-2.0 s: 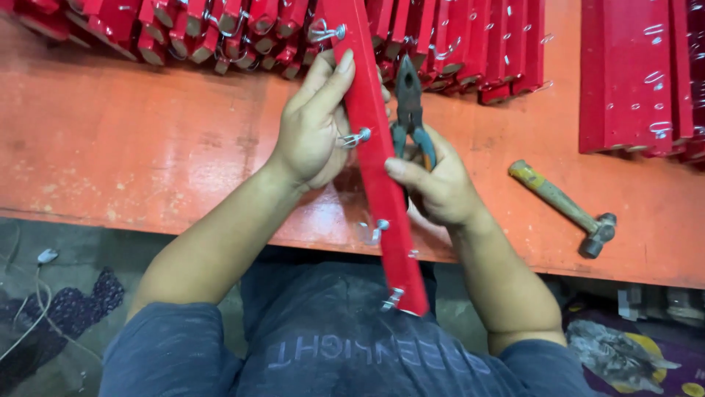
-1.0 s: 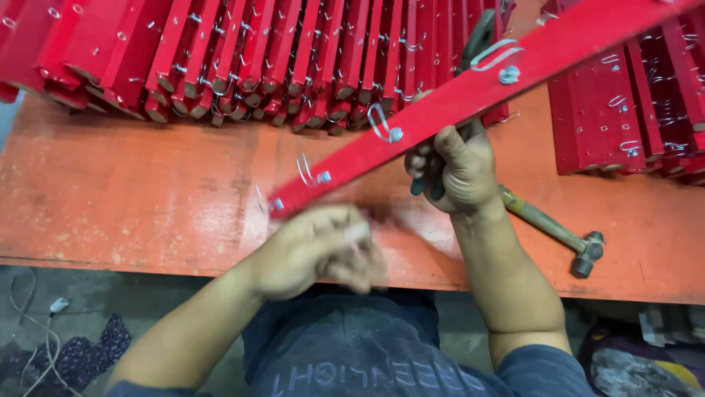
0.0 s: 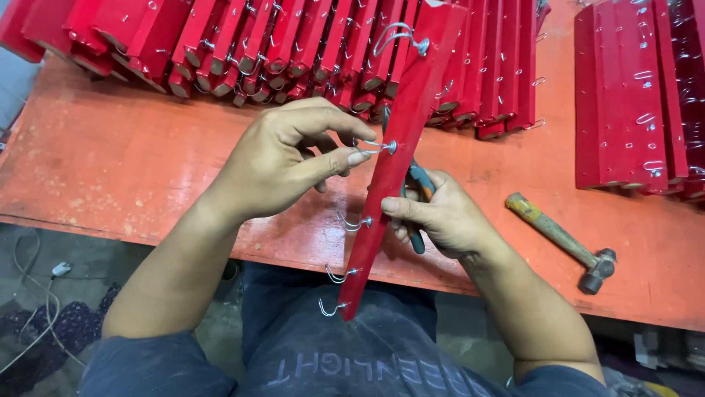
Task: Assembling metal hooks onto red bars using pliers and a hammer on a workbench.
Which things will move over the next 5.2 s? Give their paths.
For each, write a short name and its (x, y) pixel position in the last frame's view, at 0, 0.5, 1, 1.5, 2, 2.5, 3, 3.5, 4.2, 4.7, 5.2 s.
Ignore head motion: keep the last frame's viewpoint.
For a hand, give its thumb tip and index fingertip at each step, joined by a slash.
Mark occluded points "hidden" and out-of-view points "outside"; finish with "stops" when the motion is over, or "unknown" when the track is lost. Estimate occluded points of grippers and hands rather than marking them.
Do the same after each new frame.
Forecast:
pliers with teal and orange handles: (412, 169) (409, 161) (480, 16) (411, 131) (393, 125) (427, 179) (413, 183) (377, 190) (367, 199) (375, 198) (378, 199)
red bar with metal hooks: (382, 198) (370, 201) (364, 212) (362, 202) (350, 200) (339, 203) (339, 204) (328, 199) (340, 205) (345, 205) (349, 202)
left hand: (364, 154)/(376, 139) (359, 149)/(364, 149) (357, 160)/(367, 157) (347, 144)/(353, 141) (372, 170)/(377, 128) (366, 184)/(364, 135) (362, 191)/(359, 145) (348, 179)/(338, 139) (356, 158)/(360, 127) (296, 27)/(323, 60) (301, 1)/(345, 17)
right hand: (383, 205)/(386, 204) (368, 201)/(388, 195) (429, 9)/(445, 36) (372, 187)/(378, 157) (347, 194)/(355, 140) (453, 202)/(435, 195) (433, 201)/(416, 196) (390, 179)/(400, 230) (359, 221)/(359, 223) (352, 235)/(357, 220) (355, 239)/(360, 220)

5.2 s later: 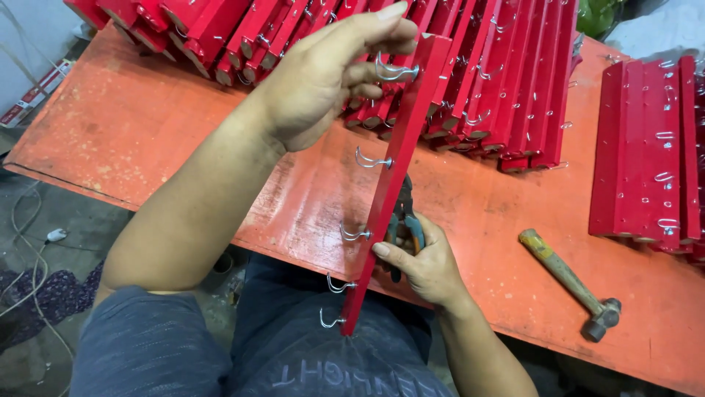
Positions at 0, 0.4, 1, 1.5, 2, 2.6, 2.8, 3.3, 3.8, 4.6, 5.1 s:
pliers with teal and orange handles: (404, 212) (397, 211) (437, 193) (461, 118) (460, 115) (383, 151) (379, 145) (373, 219) (474, 188) (576, 13) (542, 16)
red bar with metal hooks: (383, 210) (377, 211) (367, 213) (369, 226) (362, 224) (349, 217) (346, 216) (356, 201) (453, 179) (531, 52) (514, 36)
left hand: (391, 13)/(418, 34) (414, 35)/(434, 52) (415, 108)/(412, 62) (408, 125)/(410, 74) (401, 128)/(399, 80) (379, 117)/(381, 73) (377, 115)/(377, 73) (401, 68)/(390, 33) outside (482, 86)/(482, 64) (489, 87)/(487, 63)
right hand: (377, 247)/(383, 230) (369, 249)/(375, 228) (445, 213)/(432, 217) (480, 139)/(462, 156) (467, 125)/(487, 163) (404, 142)/(374, 186) (386, 152)/(373, 181) (360, 253)/(360, 243) (442, 229)/(447, 214) (531, 38)/(543, 43) (504, 36)/(519, 50)

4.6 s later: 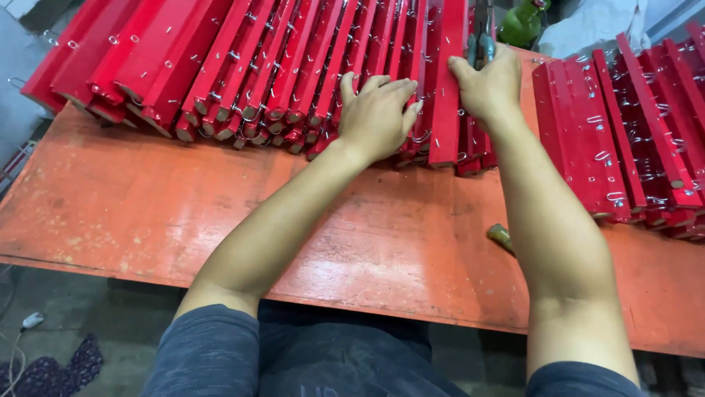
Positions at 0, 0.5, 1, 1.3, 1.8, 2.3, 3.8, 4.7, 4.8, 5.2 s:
pliers with teal and orange handles: (483, 33) (459, 39) (466, 30) (511, 45) (574, 132) (669, 133) (686, 127) (629, 204) (591, 227) (532, 237)
red bar with metal hooks: (448, 72) (434, 59) (436, 55) (446, 57) (446, 57) hidden hidden hidden hidden hidden
red bar with metal hooks: (649, 107) (649, 107) (649, 107) (649, 107) (649, 107) (649, 107) outside (597, 91) (543, 97) (502, 110)
left hand: (418, 105)/(415, 87) (424, 105)/(420, 85) (425, 101)/(422, 85) (435, 104)/(422, 88) (461, 120)/(459, 95) (549, 145)/(550, 119) (553, 150)/(553, 127) (542, 120)/(520, 105) (546, 113)/(534, 103) (521, 117)/(503, 97)
right hand: (452, 59)/(463, 61) (431, 59)/(447, 69) (438, 51)/(452, 53) (481, 62)/(484, 67) (555, 141)/(574, 142) (672, 164)/(692, 143) outside (615, 195)/(643, 199) (585, 209)/(606, 211) (498, 225)/(525, 221)

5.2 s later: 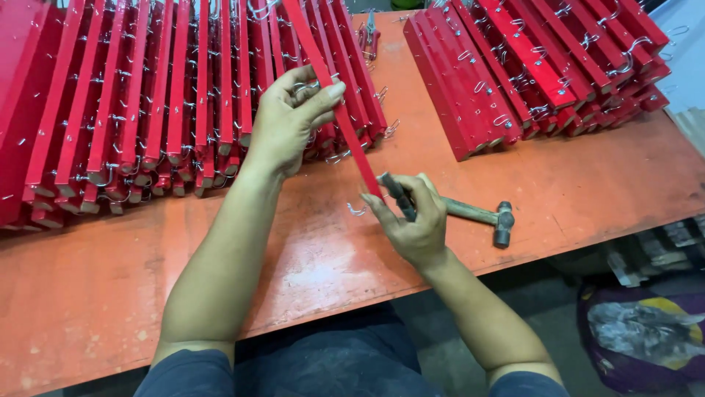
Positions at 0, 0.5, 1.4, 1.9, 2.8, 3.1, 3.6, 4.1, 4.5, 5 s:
pliers with teal and orange handles: (400, 196) (387, 84) (314, 151) (310, 153) (279, 159) (302, 148) (287, 132) (283, 132) (257, 170) (267, 166)
red bar with metal hooks: (328, 86) (334, 160) (300, 240) (294, 241) (251, 252) (253, 254) (251, 252) (251, 249) (248, 249) (263, 243)
left hand: (338, 89)/(325, 73) (339, 184)/(330, 145) (192, 100)/(211, 110) (179, 90)/(227, 104) (228, 144)/(219, 111) (234, 158)/(222, 121) (239, 159)/(221, 125) (240, 155)/(226, 119) (228, 153)/(217, 120) (246, 138)/(240, 113)
right hand: (366, 197)/(387, 184) (347, 111)/(357, 109) (289, 204)/(294, 180) (286, 205)/(292, 182) (273, 204)/(280, 189) (316, 161)/(322, 176) (302, 142)/(325, 161) (294, 139)/(319, 157) (263, 156)/(279, 205) (271, 173)/(274, 200)

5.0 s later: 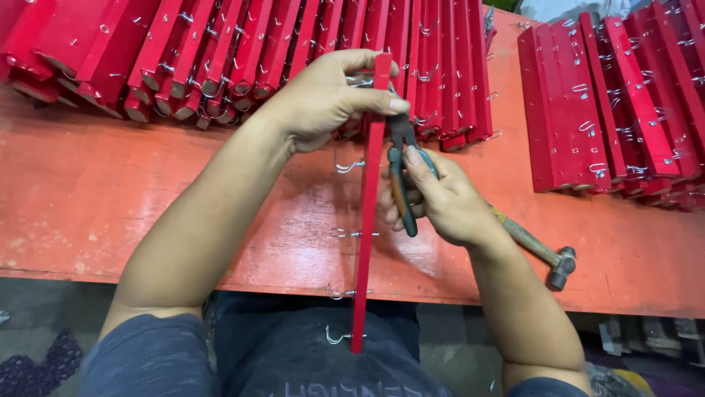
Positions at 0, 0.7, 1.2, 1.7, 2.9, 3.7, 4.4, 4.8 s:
pliers with teal and orange handles: (402, 141) (436, 166) (437, 168) (427, 166) (439, 197) (401, 218) (414, 222) (404, 225)
red bar with metal hooks: (367, 216) (401, 216) (402, 216) (390, 216) (378, 217) (377, 212) (395, 210) (383, 219)
left hand: (404, 108)/(399, 77) (387, 134)/(391, 135) (405, 138)/(416, 141) (416, 188)/(421, 151) (402, 198)/(404, 160) (403, 180)/(398, 148) (348, 202)/(360, 205) (354, 218)/(358, 214)
right hand: (409, 152)/(389, 176) (401, 198)/(414, 184) (398, 202)/(412, 182) (386, 203)/(401, 179) (452, 207)/(460, 229) (402, 225)/(387, 238) (379, 256)/(393, 238) (367, 265)/(382, 240)

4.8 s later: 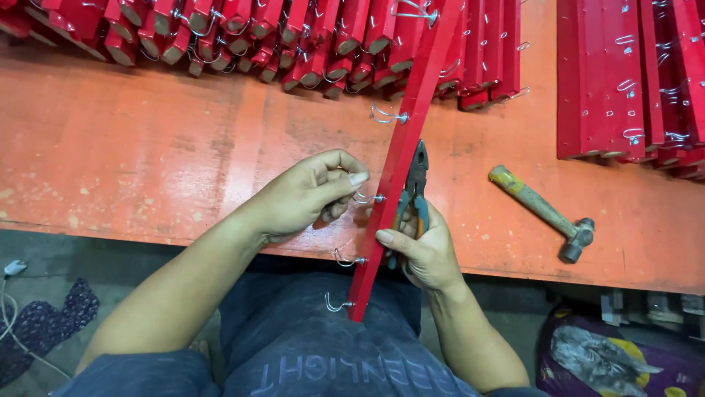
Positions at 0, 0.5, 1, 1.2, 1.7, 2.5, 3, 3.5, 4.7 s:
pliers with teal and orange handles: (414, 190) (402, 193) (397, 193) (396, 192) (396, 191) (419, 202) (414, 224) (400, 229) (408, 194)
red bar with metal hooks: (392, 182) (379, 183) (373, 181) (371, 182) (372, 179) (361, 174) (370, 181) (360, 179) (370, 170)
left hand: (360, 179)/(365, 176) (384, 223)/(383, 178) (381, 223)/(383, 186) (384, 220)/(387, 182) (391, 218)/(386, 180) (374, 211)/(374, 178) (386, 227)/(382, 189) (372, 222)/(373, 186) (385, 182)/(391, 156)
right hand: (372, 231)/(389, 205) (359, 238)/(377, 202) (357, 236)/(373, 199) (358, 238)/(375, 200) (361, 233)/(375, 199) (409, 219)/(400, 229) (427, 239)/(414, 245) (411, 230)/(394, 253) (378, 230)/(386, 190)

